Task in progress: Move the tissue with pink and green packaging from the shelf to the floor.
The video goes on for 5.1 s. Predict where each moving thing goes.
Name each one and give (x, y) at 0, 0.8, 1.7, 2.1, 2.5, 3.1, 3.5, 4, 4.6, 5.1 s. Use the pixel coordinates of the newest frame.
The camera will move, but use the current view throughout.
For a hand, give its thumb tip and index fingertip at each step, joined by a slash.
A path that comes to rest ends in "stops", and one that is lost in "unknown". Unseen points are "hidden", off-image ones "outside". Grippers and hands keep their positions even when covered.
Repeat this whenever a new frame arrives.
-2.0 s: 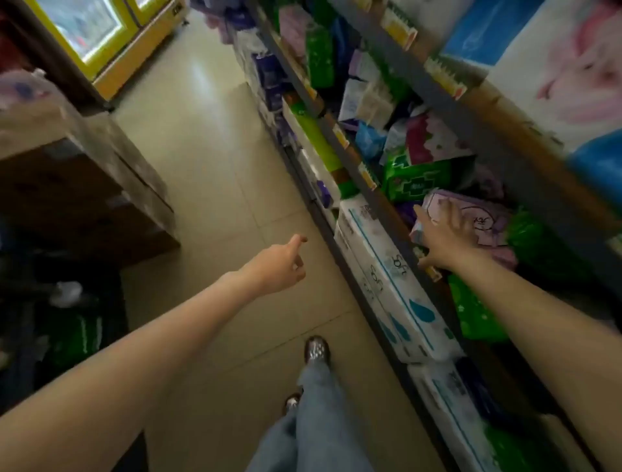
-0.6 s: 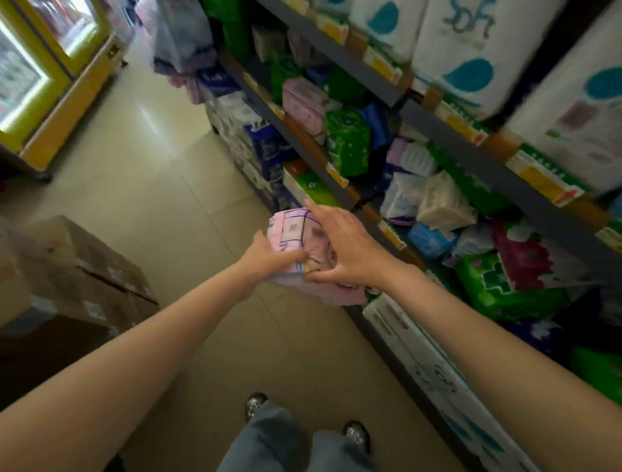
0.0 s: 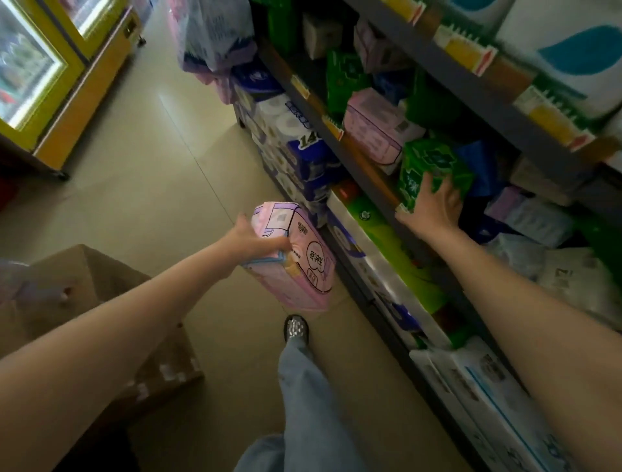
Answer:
pink tissue pack: (292, 255) (233, 126) (174, 53) (173, 92) (211, 166) (245, 186) (258, 220) (297, 249) (303, 250) (303, 250)
green tissue pack: (433, 173) (358, 139) (234, 80) (200, 148) (232, 205) (266, 207) (251, 194) (273, 214) stops
left hand: (289, 244)/(251, 221) (229, 110)/(210, 102) (170, 53)/(201, 25) (164, 91)/(204, 79) (204, 163)/(224, 157) (237, 178)/(254, 172) (246, 200)/(265, 197) (267, 212)/(286, 207) (247, 166)/(265, 168) (263, 64)/(280, 46)
right hand: (397, 211)/(430, 169) (325, 134)/(345, 102) (215, 59)/(249, 45) (189, 135)/(223, 142) (221, 204)/(240, 197) (263, 200)/(276, 199) (247, 220)/(265, 213) (286, 248)/(300, 240) (276, 191)/(293, 184) (287, 91)/(317, 78)

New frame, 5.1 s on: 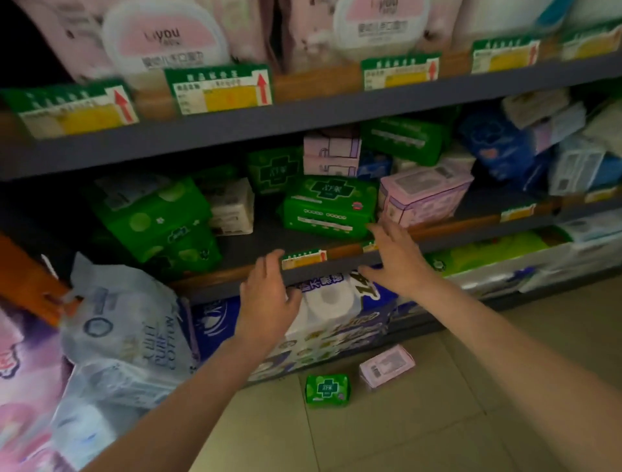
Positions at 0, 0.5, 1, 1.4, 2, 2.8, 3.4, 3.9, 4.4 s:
green tissue pack: (329, 205) (323, 207) (327, 239) (282, 372) (272, 432) (296, 457) (289, 447) (278, 419) (267, 398)
green tissue pack: (151, 209) (151, 209) (151, 209) (151, 209) (174, 222) (395, 428) (367, 435) (331, 419) (330, 410)
left hand: (294, 282)/(282, 245) (282, 268)/(276, 229) (272, 229)/(269, 235) (259, 370)/(219, 309) (239, 444)/(226, 367) (295, 464)/(277, 420) (286, 466)/(281, 428) (267, 448)/(262, 420) (280, 437)/(284, 405)
right hand: (357, 265)/(365, 218) (354, 232)/(350, 179) (356, 249)/(342, 198) (225, 225)/(236, 212) (182, 206)/(228, 213) (394, 410)/(413, 405) (359, 459)/(371, 434) (335, 436)/(325, 399) (339, 432)/(332, 407)

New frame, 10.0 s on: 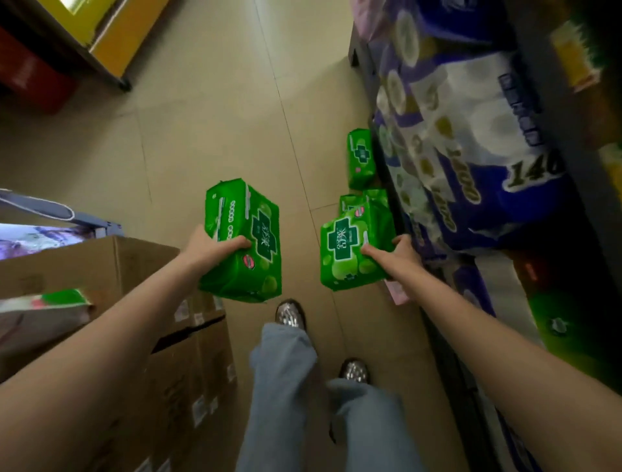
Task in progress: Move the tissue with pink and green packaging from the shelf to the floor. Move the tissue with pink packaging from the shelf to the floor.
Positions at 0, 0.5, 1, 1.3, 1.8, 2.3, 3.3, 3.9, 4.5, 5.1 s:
green tissue pack: (243, 240) (259, 206) (271, 194) (292, 161) (329, 153) (338, 172) stops
green tissue pack: (355, 248) (318, 211) (323, 215) stops
pink tissue pack: hidden hidden hidden hidden hidden hidden outside (595, 192) (512, 140) (403, 125)
left hand: (253, 243)/(238, 232) (264, 208)/(252, 195) (265, 187)/(280, 177) (285, 165)/(290, 146) (302, 165)/(305, 164) (299, 141)/(300, 135) (553, 272)/(577, 224) outside (522, 117)/(476, 116) (397, 107)/(365, 111)
right hand: (359, 246)/(389, 238) (313, 223)/(323, 211) (294, 196)/(281, 167) (315, 159)/(342, 140) (327, 166)/(337, 152) (358, 165)/(366, 153) outside outside outside outside

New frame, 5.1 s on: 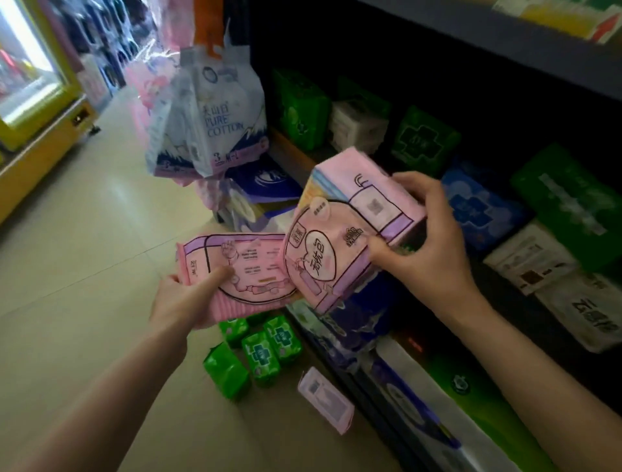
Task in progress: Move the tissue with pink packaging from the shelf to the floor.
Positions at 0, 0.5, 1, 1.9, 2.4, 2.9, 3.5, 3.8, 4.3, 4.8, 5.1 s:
pink tissue pack: (243, 275) (178, 378) (177, 427) (212, 433) (213, 469) (200, 439) (227, 437) (225, 454) (230, 458) (261, 456) (276, 444)
pink tissue pack: (352, 226) (251, 365) (279, 430) (287, 392) (298, 390) (278, 416) (306, 444) outside (304, 420) (310, 423) (310, 423)
left hand: (228, 268)/(208, 274) (195, 374)/(182, 395) (178, 416)/(171, 436) (187, 453)/(181, 453) outside (198, 431)/(180, 442) (239, 436)/(210, 451) (234, 455)/(205, 459) (226, 468)/(215, 463) outside/(269, 440) outside/(272, 453)
right hand: (362, 239)/(389, 176) (229, 388)/(224, 319) (268, 379)/(264, 386) outside/(253, 366) (299, 339)/(290, 330) (255, 388)/(274, 366) (314, 437)/(325, 412) outside/(351, 430) (297, 445)/(296, 407) (293, 423)/(294, 430) (285, 425)/(272, 434)

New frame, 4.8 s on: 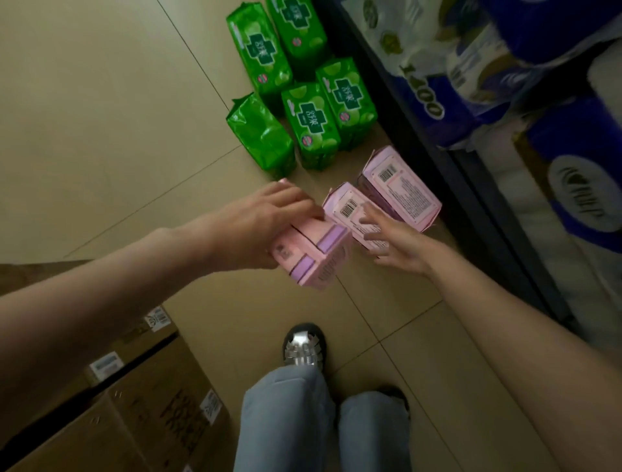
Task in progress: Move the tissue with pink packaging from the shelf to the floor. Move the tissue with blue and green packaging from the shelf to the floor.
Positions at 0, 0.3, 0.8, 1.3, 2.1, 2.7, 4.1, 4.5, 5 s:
pink tissue pack: (309, 241) (328, 232) (287, 233) (317, 254) (341, 259) stops
left hand: (293, 262)/(325, 214) (299, 271)/(335, 227) (279, 244)/(250, 221) (281, 256)/(281, 196) (386, 141)/(355, 45) unknown
right hand: (361, 205)/(356, 218) (353, 198)/(327, 213) (339, 264)/(340, 242) (327, 285)/(339, 232) (575, 196)/(569, 158) unknown

